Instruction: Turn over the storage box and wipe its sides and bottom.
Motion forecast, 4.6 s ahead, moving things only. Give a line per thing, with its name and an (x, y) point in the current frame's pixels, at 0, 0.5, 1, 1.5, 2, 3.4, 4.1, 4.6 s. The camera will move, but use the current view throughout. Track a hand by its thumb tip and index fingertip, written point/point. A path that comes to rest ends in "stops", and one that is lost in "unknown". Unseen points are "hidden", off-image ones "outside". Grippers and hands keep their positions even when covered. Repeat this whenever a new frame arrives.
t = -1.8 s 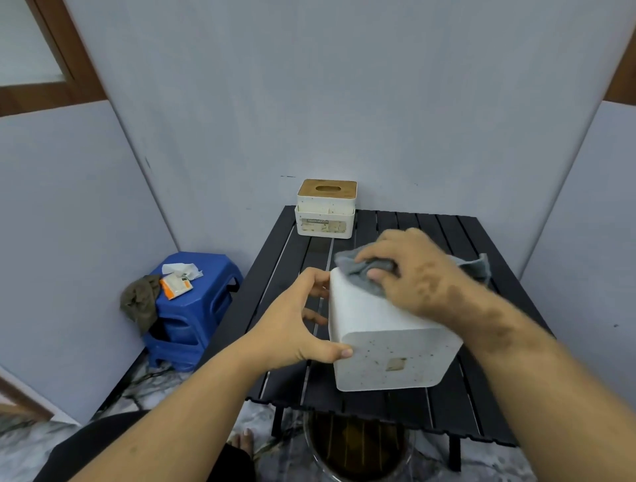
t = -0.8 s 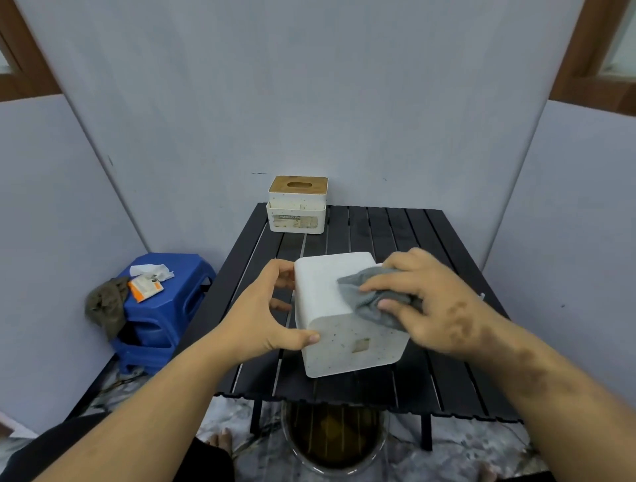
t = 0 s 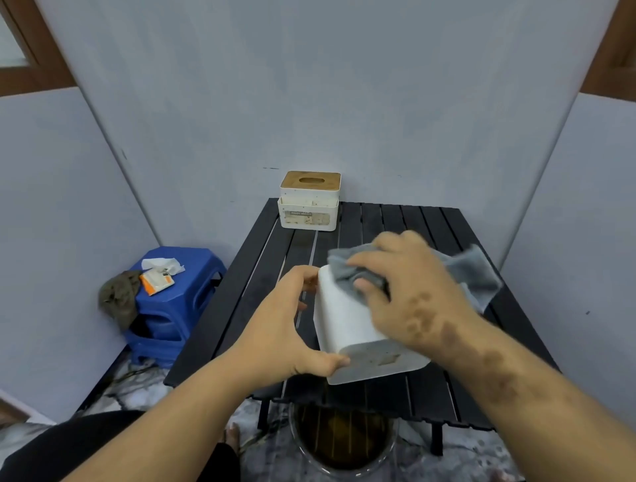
white storage box with wooden lid: (366, 323) (394, 359) (398, 389) (394, 376) (380, 317) (385, 277) (365, 263) (366, 261)
gray cleaning cloth: (407, 271) (486, 300) (469, 349) (436, 315) (407, 279) (444, 250) (394, 224) (409, 243)
left hand: (345, 361)/(332, 278) (313, 310)/(315, 310) (331, 423)/(343, 364) (330, 408)/(339, 326) (347, 358)/(341, 269) (361, 264)/(365, 225) (346, 240)/(349, 217) (346, 243)/(350, 216)
right hand: (357, 275)/(345, 260) (455, 281)/(436, 271) (421, 340)/(403, 331) (390, 297)/(379, 295) (399, 296)/(388, 277) (434, 240)/(445, 213) (386, 242)/(382, 218) (369, 256)/(359, 230)

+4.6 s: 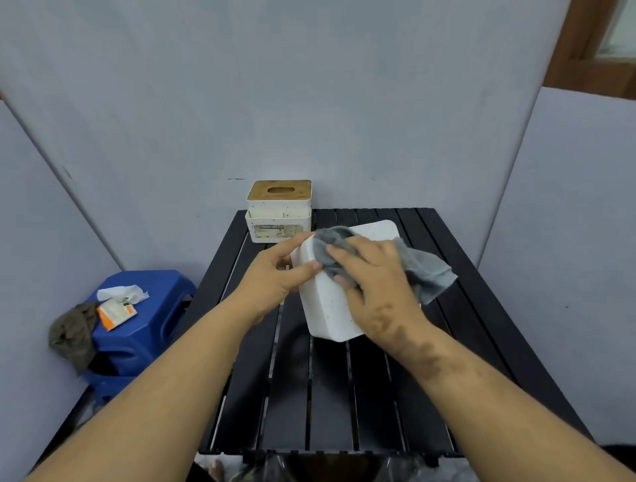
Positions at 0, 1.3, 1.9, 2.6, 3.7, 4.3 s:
gray cleaning cloth: (388, 258) (384, 295) (406, 312) (391, 300) (385, 283) (384, 274)
left hand: (319, 262)/(322, 232) (308, 260)/(305, 233) (311, 262)/(310, 235) (316, 260)/(311, 233) (312, 267)/(312, 237) (321, 272)/(323, 243)
right hand: (345, 275)/(333, 247) (343, 319)/(322, 297) (388, 307)/(368, 284) (363, 313)/(345, 286) (361, 278)/(363, 249) (354, 267)/(358, 237)

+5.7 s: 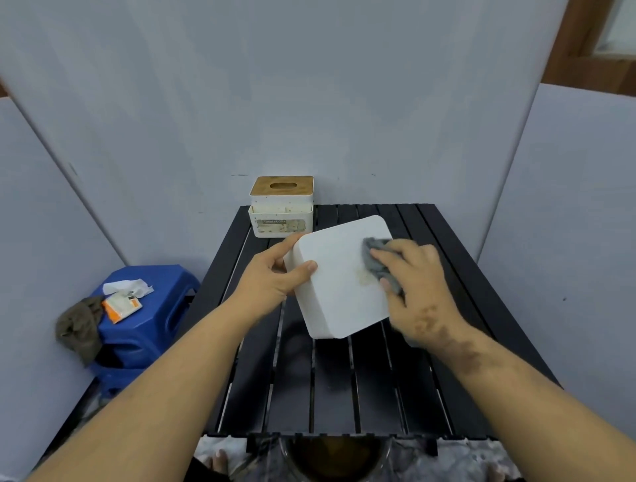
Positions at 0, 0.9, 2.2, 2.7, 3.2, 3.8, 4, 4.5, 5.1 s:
white storage box with wooden lid: (341, 276) (363, 297) (350, 297) (346, 333) (325, 341) (332, 338) (336, 335) (336, 327) (356, 326)
gray cleaning cloth: (384, 266) (436, 287) (431, 296) (432, 333) (418, 350) (385, 352) (419, 334) (395, 326) (416, 325)
left hand: (319, 262)/(311, 230) (319, 281)/(318, 240) (319, 313)/(308, 242) (286, 365)/(305, 260) (268, 334)/(278, 263) (271, 331)/(277, 270) (270, 321)/(257, 279) (299, 369)/(293, 278) (329, 372)/(300, 280)
right hand: (388, 280)/(373, 248) (431, 271)/(424, 238) (418, 259)/(407, 238) (404, 305)/(387, 284) (393, 326)/(376, 297) (368, 345)/(364, 310) (401, 300)/(399, 271) (367, 323)/(359, 298) (402, 299)/(406, 271)

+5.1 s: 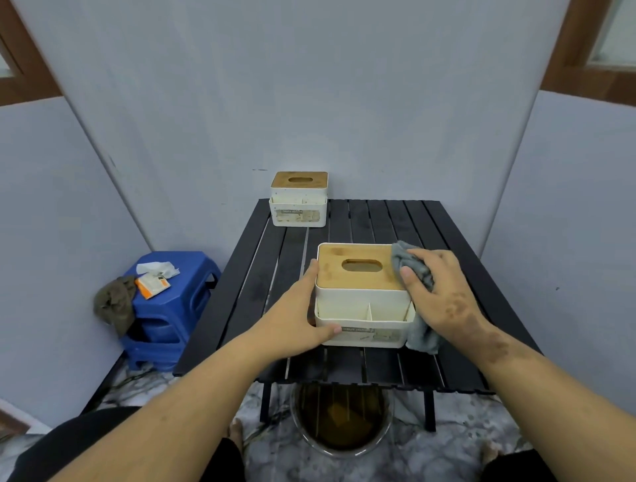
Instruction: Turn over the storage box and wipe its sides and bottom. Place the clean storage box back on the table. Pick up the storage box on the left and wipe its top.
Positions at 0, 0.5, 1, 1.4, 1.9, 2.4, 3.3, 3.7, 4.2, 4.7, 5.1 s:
white storage box with wooden lid: (365, 295) (361, 294) (373, 246) (380, 204) stops
white storage box with wooden lid: (299, 199) (299, 199) (299, 199) (299, 199) (299, 199) (299, 199) (297, 197) (293, 199) (340, 247) (355, 293) (357, 292)
gray cleaning cloth: (416, 293) (414, 307) (418, 251) (414, 210) (410, 204) (409, 196) (319, 204) (318, 205) (389, 255) (408, 311) (426, 275)
left hand: (342, 330)/(318, 255) (340, 323)/(333, 266) (356, 264)/(352, 228) (368, 219)/(363, 193) (365, 211)/(357, 187) (334, 215)/(327, 197) (287, 209)/(276, 182) (285, 213)/(271, 185) (331, 270)/(309, 226) (344, 324)/(322, 270) (341, 326)/(320, 273)
right hand: (404, 270)/(409, 249) (388, 329)/(403, 270) (397, 262)/(410, 221) (398, 221)/(413, 190) (397, 211)/(409, 186) (395, 202)/(404, 168) (307, 208)/(323, 184) (305, 211)/(320, 182) (369, 266)/(383, 217) (387, 329)/(405, 270) (408, 284)/(407, 229)

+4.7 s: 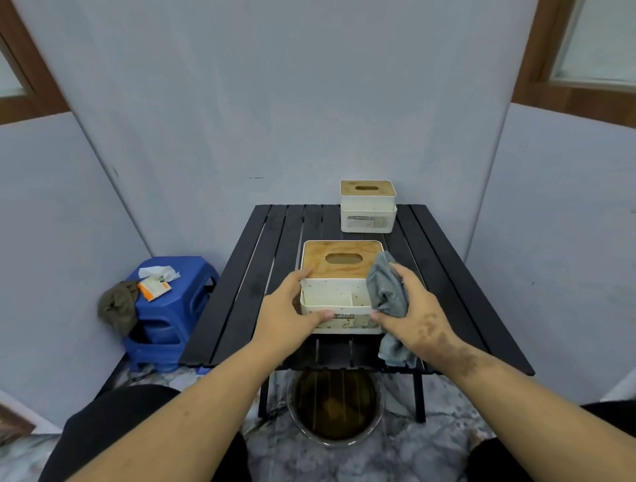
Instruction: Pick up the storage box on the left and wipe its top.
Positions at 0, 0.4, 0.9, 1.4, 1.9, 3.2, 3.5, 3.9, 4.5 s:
gray cleaning cloth: (390, 301) (404, 268) (354, 264) (355, 271) (347, 274) (338, 269) (336, 261) (336, 254) (373, 252)
left hand: (333, 314)/(313, 267) (331, 316)/(311, 269) (330, 318)/(312, 271) (330, 317)/(312, 271) (330, 316)/(313, 271) (314, 315)/(312, 315) (315, 315)/(311, 317) stops
right hand: (370, 317)/(387, 265) (388, 277)/(387, 229) (339, 276)/(328, 265) (349, 280)/(333, 268) (330, 278)/(316, 273) (308, 263)/(303, 253) (311, 252)/(311, 248) (316, 239)/(315, 240) (359, 243)/(354, 246)

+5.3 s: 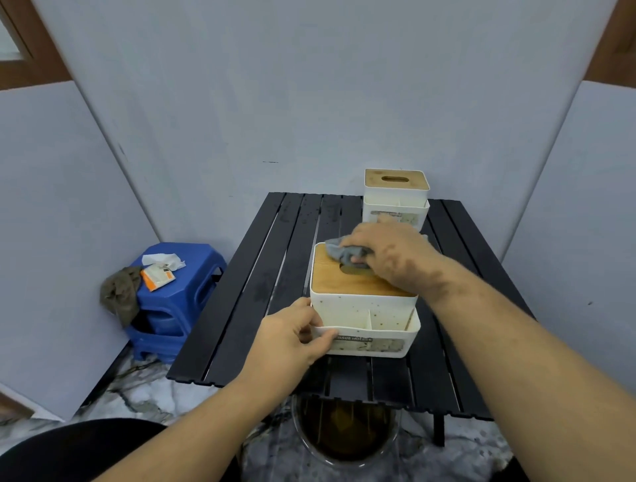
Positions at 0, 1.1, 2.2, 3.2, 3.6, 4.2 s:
gray cleaning cloth: (358, 254) (413, 260) (433, 272) (381, 286) (372, 284) (355, 255)
left hand: (332, 330)/(318, 338) (335, 333)/(325, 341) (338, 333)/(327, 340) (345, 332)/(338, 294) stops
right hand: (356, 248)/(339, 249) (401, 255)/(386, 253) (418, 266)/(399, 258) (374, 284)/(348, 282) (360, 278)/(345, 281) (336, 254)/(314, 249)

